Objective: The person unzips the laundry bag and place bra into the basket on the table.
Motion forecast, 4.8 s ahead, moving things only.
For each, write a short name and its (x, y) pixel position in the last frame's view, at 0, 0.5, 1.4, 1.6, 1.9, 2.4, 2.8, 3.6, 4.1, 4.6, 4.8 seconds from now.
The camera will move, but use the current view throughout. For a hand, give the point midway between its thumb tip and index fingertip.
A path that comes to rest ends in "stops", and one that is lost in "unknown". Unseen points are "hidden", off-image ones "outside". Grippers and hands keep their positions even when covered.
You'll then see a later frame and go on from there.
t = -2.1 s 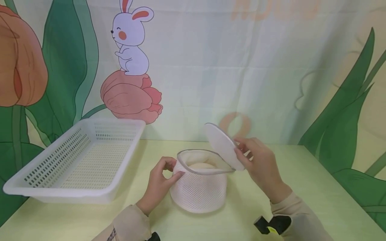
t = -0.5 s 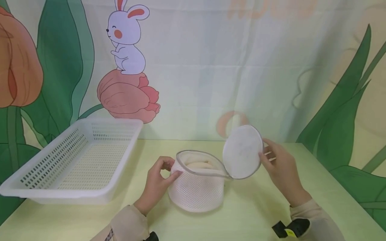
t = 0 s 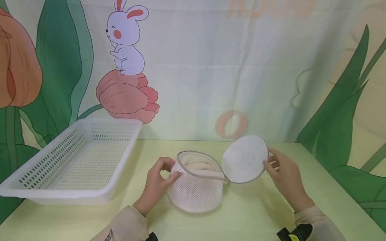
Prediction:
right hand: (260, 152) (263, 160) (263, 168) (263, 169) (263, 172) (263, 174) (265, 173) (255, 171) (238, 174) (222, 176) (219, 175)

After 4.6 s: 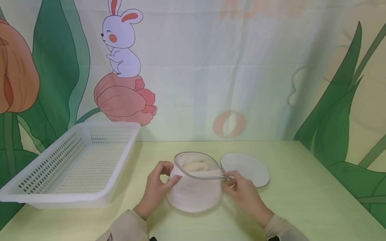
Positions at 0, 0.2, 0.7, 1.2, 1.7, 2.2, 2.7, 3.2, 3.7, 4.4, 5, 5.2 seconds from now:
white mesh laundry bag with round lid: (197, 185) (196, 185) (197, 185) (197, 185) (198, 186) (199, 187) (199, 187) (199, 189) (197, 190) (196, 191) stops
peach-colored bra: (196, 167) (196, 167) (196, 167) (196, 167) (196, 167) (196, 167) (196, 167) (196, 167) (196, 167) (200, 172) (199, 176) (198, 175)
left hand: (179, 167) (179, 168) (180, 168) (180, 168) (180, 169) (181, 167) (197, 152) (210, 155) (202, 161) (195, 168) (194, 173) (193, 174)
right hand: (220, 176) (217, 175) (216, 174) (216, 176) (217, 180) (217, 182) (216, 181) (215, 182) (215, 183) (215, 184) stops

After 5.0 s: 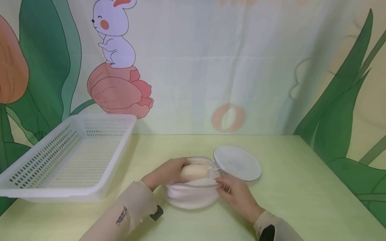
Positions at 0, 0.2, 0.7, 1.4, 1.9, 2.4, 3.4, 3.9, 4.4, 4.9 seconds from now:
peach-colored bra: (194, 172) (194, 171) (192, 169) (192, 172) (190, 174) (191, 174) (186, 162) (183, 156) (182, 152) (185, 148)
left hand: (191, 168) (190, 168) (188, 171) (188, 173) (187, 172) (187, 174) (183, 160) (180, 151) (177, 145) (180, 138)

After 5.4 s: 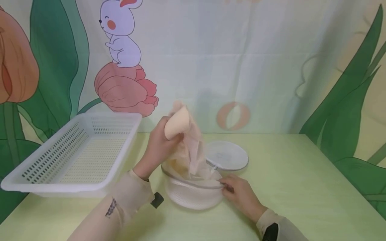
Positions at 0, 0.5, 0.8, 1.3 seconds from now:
peach-colored bra: (184, 138) (173, 126) (163, 114) hidden
left hand: (180, 129) (168, 113) (160, 106) unknown

